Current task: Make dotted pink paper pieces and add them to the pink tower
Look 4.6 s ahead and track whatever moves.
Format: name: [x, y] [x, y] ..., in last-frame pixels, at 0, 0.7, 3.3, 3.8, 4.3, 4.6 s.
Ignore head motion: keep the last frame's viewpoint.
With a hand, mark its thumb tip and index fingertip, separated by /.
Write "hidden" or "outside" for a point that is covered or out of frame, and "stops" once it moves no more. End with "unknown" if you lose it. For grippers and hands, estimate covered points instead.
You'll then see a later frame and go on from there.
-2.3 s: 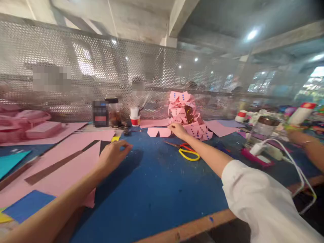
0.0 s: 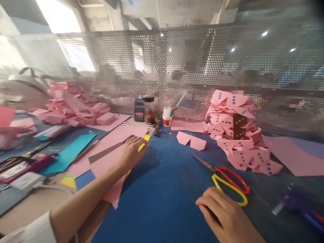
brown rectangular card: [104, 153] hidden [93, 147] [80, 139] [96, 145] [118, 156]
large pink paper sheet: [105, 167] hidden [115, 151] [108, 155] stops
right hand: [204, 205]/[199, 209] [204, 204]/[200, 210] [203, 204]/[200, 209] [203, 204]/[200, 209] [202, 204]/[199, 210] [201, 203]/[198, 202]

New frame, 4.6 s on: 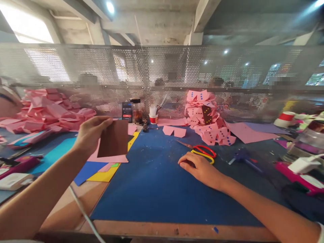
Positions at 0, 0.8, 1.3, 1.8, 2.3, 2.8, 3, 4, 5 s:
brown rectangular card: [114, 138] [167, 160] [168, 157] [167, 159] [166, 160] [165, 160] [166, 159] [162, 148] [159, 145]
left hand: [115, 120]/[113, 119] [172, 154]/[174, 152] [168, 152]/[170, 159] [167, 155]/[168, 159] [167, 155]/[168, 158] [165, 160]/[165, 164] [165, 160]/[165, 164] [163, 142]/[163, 144] [159, 139]/[161, 139]
right hand: [181, 163]/[180, 166] [180, 147]/[181, 155] [181, 153]/[185, 161] [181, 153]/[184, 162] [181, 155]/[185, 164] [181, 155]/[185, 163] [181, 155]/[184, 161] [201, 154]/[199, 152] [188, 152]/[192, 156]

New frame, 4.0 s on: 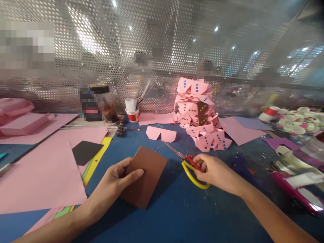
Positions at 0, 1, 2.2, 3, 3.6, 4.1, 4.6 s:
scissors with red and yellow handles: [188, 163] [189, 170] [185, 177] stops
brown rectangular card: [144, 176] [140, 170] [137, 170] stops
left hand: [145, 169]/[146, 165] [139, 163]/[142, 158] [140, 163]/[141, 157] stops
right hand: [197, 172]/[194, 168] [182, 179]/[189, 183] [182, 186]/[192, 189] stops

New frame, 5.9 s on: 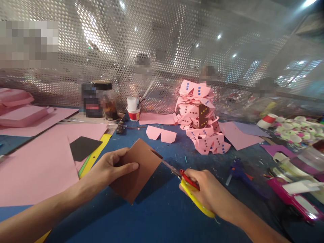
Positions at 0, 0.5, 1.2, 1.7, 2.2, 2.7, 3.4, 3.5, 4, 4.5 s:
brown rectangular card: [136, 171] [136, 173] [137, 177] [138, 182] stops
left hand: [141, 163]/[140, 160] [141, 167]/[142, 159] [143, 169]/[144, 165] [145, 173]/[147, 168] [145, 171]/[147, 167] [144, 169]/[147, 167] [143, 170]/[146, 169] [143, 170]/[146, 170] [144, 170]/[149, 166] [144, 170]/[146, 170]
right hand: [182, 185]/[192, 190] [182, 187]/[187, 189] [181, 188]/[186, 191] [181, 191]/[185, 192] [180, 190]/[186, 192] [180, 189]/[188, 195] stops

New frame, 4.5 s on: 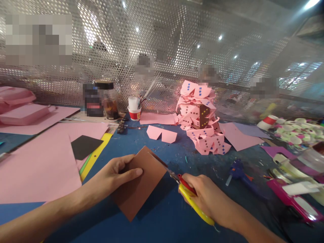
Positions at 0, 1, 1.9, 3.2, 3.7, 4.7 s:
brown rectangular card: [139, 182] [139, 183] [141, 191] stops
left hand: [145, 170]/[147, 170] [145, 169]/[148, 169] [148, 176]/[150, 178] [147, 177]/[147, 180] [148, 178]/[150, 179] [148, 179]/[151, 179]
right hand: [183, 190]/[189, 196] [182, 190]/[189, 196] [181, 192]/[183, 193] [181, 192]/[186, 197] stops

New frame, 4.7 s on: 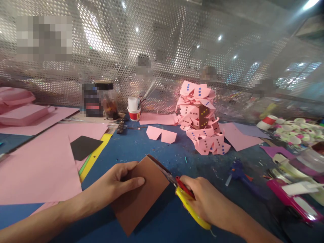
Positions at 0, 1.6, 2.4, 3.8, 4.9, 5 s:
scissors with red and yellow handles: [180, 187] [183, 172] [181, 175] [186, 168] stops
brown rectangular card: [139, 194] [78, 186] [80, 175] stops
thin brown paper strip: hidden [150, 162] hidden [167, 179] [167, 186] [168, 184]
left hand: [148, 179]/[150, 180] [117, 156]/[120, 148] [148, 161]/[150, 162] [165, 180]/[157, 185] [165, 183]/[163, 184] [164, 178]/[165, 184]
right hand: [184, 196]/[186, 198] [181, 177]/[185, 183] [180, 178]/[182, 182] [176, 176]/[178, 179] [176, 177]/[181, 183] [177, 176]/[181, 182]

